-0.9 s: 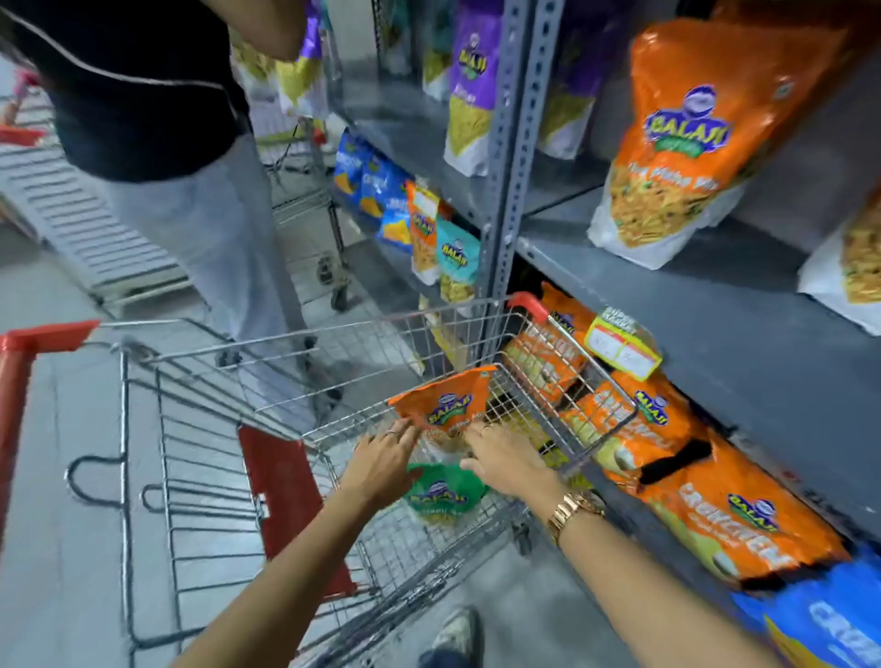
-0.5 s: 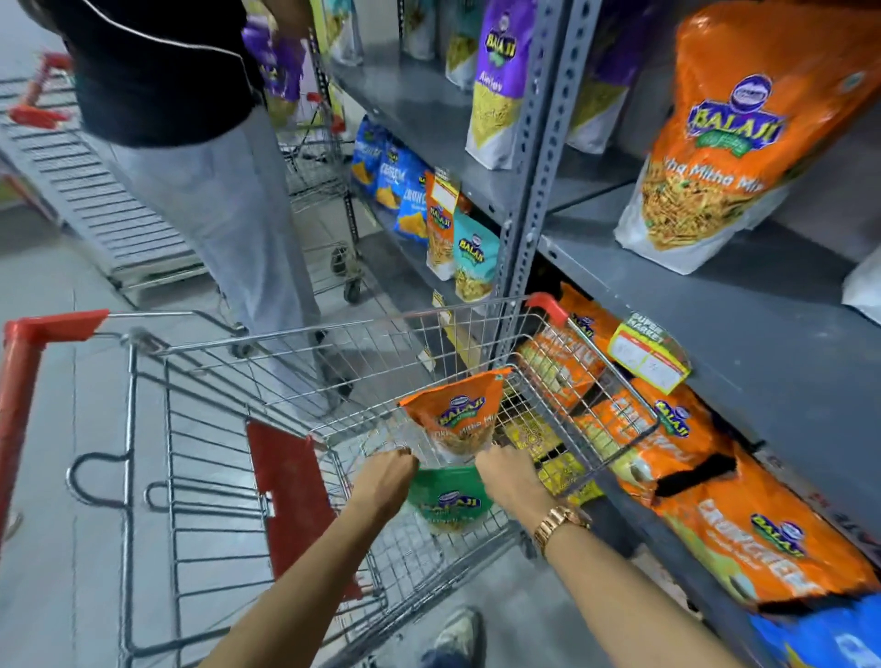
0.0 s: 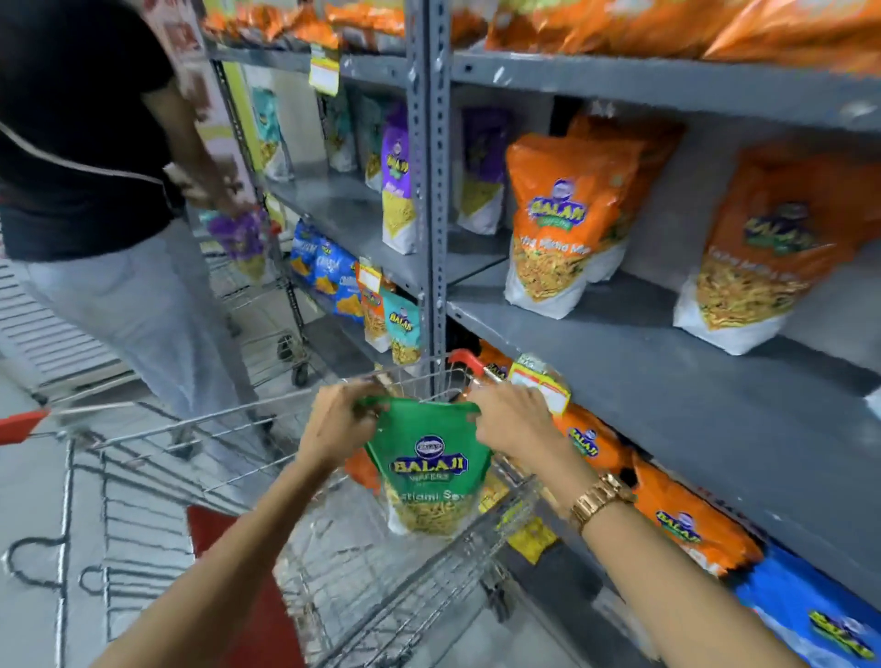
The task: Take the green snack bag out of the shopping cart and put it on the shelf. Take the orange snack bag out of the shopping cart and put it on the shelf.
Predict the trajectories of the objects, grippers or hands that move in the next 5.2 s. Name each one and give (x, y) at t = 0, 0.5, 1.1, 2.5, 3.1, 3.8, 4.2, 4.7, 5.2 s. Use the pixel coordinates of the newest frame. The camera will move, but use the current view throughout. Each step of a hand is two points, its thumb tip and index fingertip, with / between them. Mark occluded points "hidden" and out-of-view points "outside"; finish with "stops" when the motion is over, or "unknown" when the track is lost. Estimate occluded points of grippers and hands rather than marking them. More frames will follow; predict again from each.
green Ratlami Sev snack bag: (429, 466) (750, 385) outside outside stops
orange Tikha Mitha Mix snack bag: (362, 470) (362, 470) (362, 470) (362, 470) (382, 457) (378, 430) (418, 322) (605, 271) (707, 270)
left hand: (377, 402)/(391, 390) (707, 245)/(708, 241) outside (416, 396)/(416, 387) (348, 470)/(345, 465) (346, 406)/(351, 401) (401, 273)/(403, 277) (576, 178)/(581, 184) (667, 190)/(667, 195)
right hand: (482, 411)/(478, 406) outside/(880, 285) outside (566, 390)/(560, 365) (423, 420)/(411, 399) (433, 393)/(431, 393) (501, 286)/(501, 289) (717, 204)/(720, 199) (807, 217)/(816, 220)

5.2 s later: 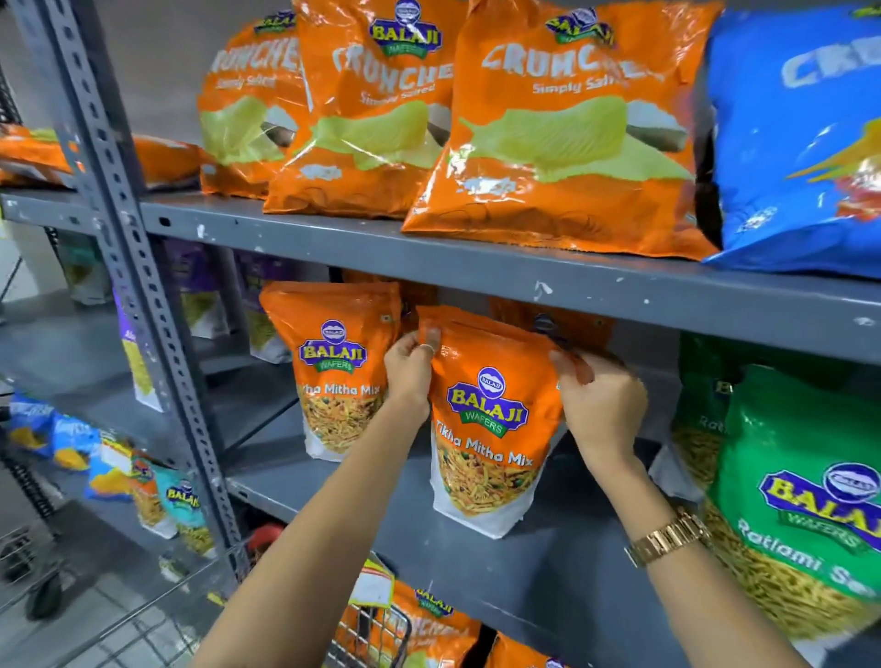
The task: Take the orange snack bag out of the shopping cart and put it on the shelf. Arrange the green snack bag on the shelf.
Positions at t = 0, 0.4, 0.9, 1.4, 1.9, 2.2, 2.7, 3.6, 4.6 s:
green Ratlami Sev snack bag: (805, 507) (805, 507) (805, 507) (805, 507) (805, 507) (805, 507) (805, 507) (840, 525) (810, 510)
orange Tikha Mitha Mix snack bag: (489, 420) (486, 414) (494, 419) (493, 417) (491, 415) (486, 417) (467, 428) (735, 500) (735, 500)
orange Tikha Mitha Mix snack bag: (335, 368) (335, 368) (337, 366) (333, 366) (335, 367) (339, 365) (347, 389) stops
left hand: (438, 325)/(439, 330) (408, 361)/(397, 363) (386, 430)/(313, 391) (366, 439)/(303, 379) (367, 438)/(305, 378) (377, 441)/(313, 399) (486, 476)/(445, 425) outside/(748, 519) (867, 640)/(714, 542)
right hand: (557, 349)/(565, 351) (482, 459)/(534, 420) (487, 506)/(529, 460) (490, 501)/(531, 458) (492, 501)/(530, 459) (496, 521)/(538, 472) (682, 576)/(699, 562) outside outside

